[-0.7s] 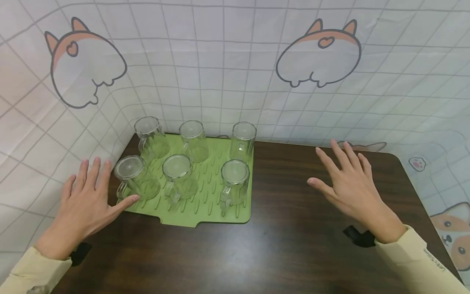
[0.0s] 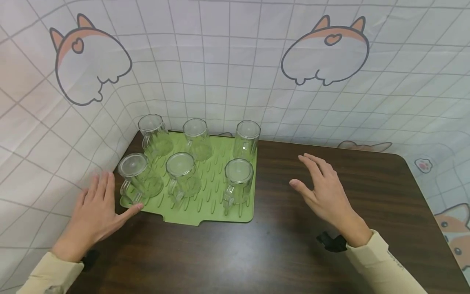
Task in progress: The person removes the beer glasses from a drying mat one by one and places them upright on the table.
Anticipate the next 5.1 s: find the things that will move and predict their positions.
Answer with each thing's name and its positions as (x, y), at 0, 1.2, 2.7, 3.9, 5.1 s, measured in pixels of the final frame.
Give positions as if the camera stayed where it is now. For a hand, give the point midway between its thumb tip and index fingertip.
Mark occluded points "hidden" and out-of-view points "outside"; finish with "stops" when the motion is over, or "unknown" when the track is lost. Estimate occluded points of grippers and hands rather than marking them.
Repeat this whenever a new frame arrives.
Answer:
left hand: (130, 186) (139, 192) unknown
right hand: (291, 167) (255, 192) (224, 199) (225, 199) (228, 197)

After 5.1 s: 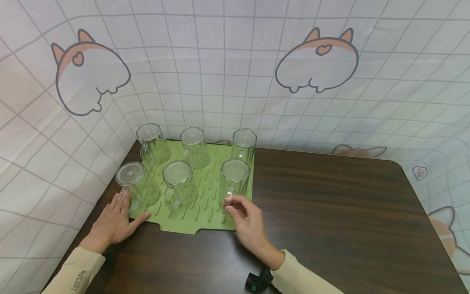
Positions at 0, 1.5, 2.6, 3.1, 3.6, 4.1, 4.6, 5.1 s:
clear glass beer mug: (234, 180) (240, 171) (253, 162) (257, 160) (260, 162) (258, 169) (255, 174) (254, 176)
right hand: (224, 203) (241, 194) (253, 184) (256, 182) (259, 187) (263, 195) (260, 201) (259, 204)

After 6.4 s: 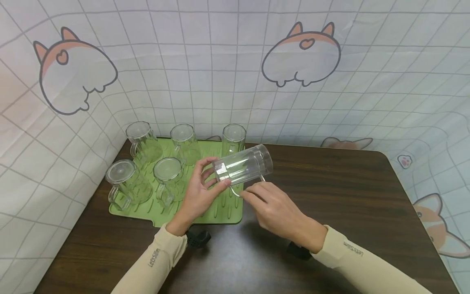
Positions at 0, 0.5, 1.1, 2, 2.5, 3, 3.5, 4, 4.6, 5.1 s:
clear glass beer mug: (242, 166) (242, 163) (242, 160) (244, 160) (246, 161) (248, 161) (250, 162) (251, 162) (254, 160) (258, 153)
left hand: (223, 169) (223, 168) (222, 165) (223, 165) (226, 165) (228, 165) (229, 167) (230, 166) (227, 160) (214, 157)
right hand: (245, 194) (251, 183) (274, 165) (270, 172) (264, 174) (266, 176) (267, 178) (271, 180) (273, 177) (280, 169)

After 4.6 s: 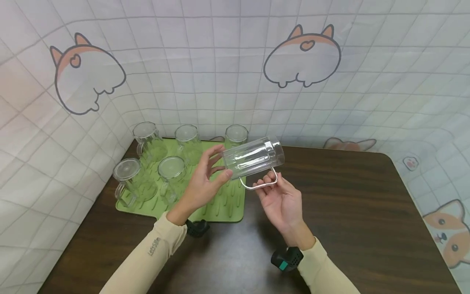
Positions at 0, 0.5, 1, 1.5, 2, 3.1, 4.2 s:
clear glass beer mug: (253, 158) (257, 151) (263, 144) (270, 135) (275, 132) (276, 136) (271, 144)
left hand: (227, 157) (216, 153) (190, 154) (159, 160) (134, 170) (124, 189) (131, 198)
right hand: (272, 174) (278, 166) (286, 157) (289, 149) (289, 145) (282, 148) (274, 155)

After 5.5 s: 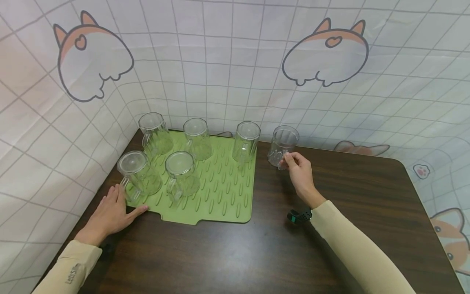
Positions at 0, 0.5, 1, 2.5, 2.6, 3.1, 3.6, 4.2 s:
right hand: (281, 155) (284, 154) (298, 147) (219, 176) (212, 179) (187, 191) (177, 192) (170, 193)

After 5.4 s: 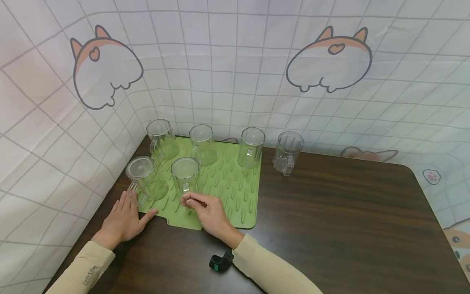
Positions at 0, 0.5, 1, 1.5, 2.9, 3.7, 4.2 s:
clear glass beer mug: (187, 179) (186, 178) (189, 176) (193, 174) (212, 169) (222, 172) (229, 176)
left hand: (149, 199) (149, 199) (147, 199) (137, 198) (147, 175) (181, 175) (194, 174)
right hand: (185, 199) (187, 199) (192, 197) (196, 195) (217, 187) (228, 192) (237, 195)

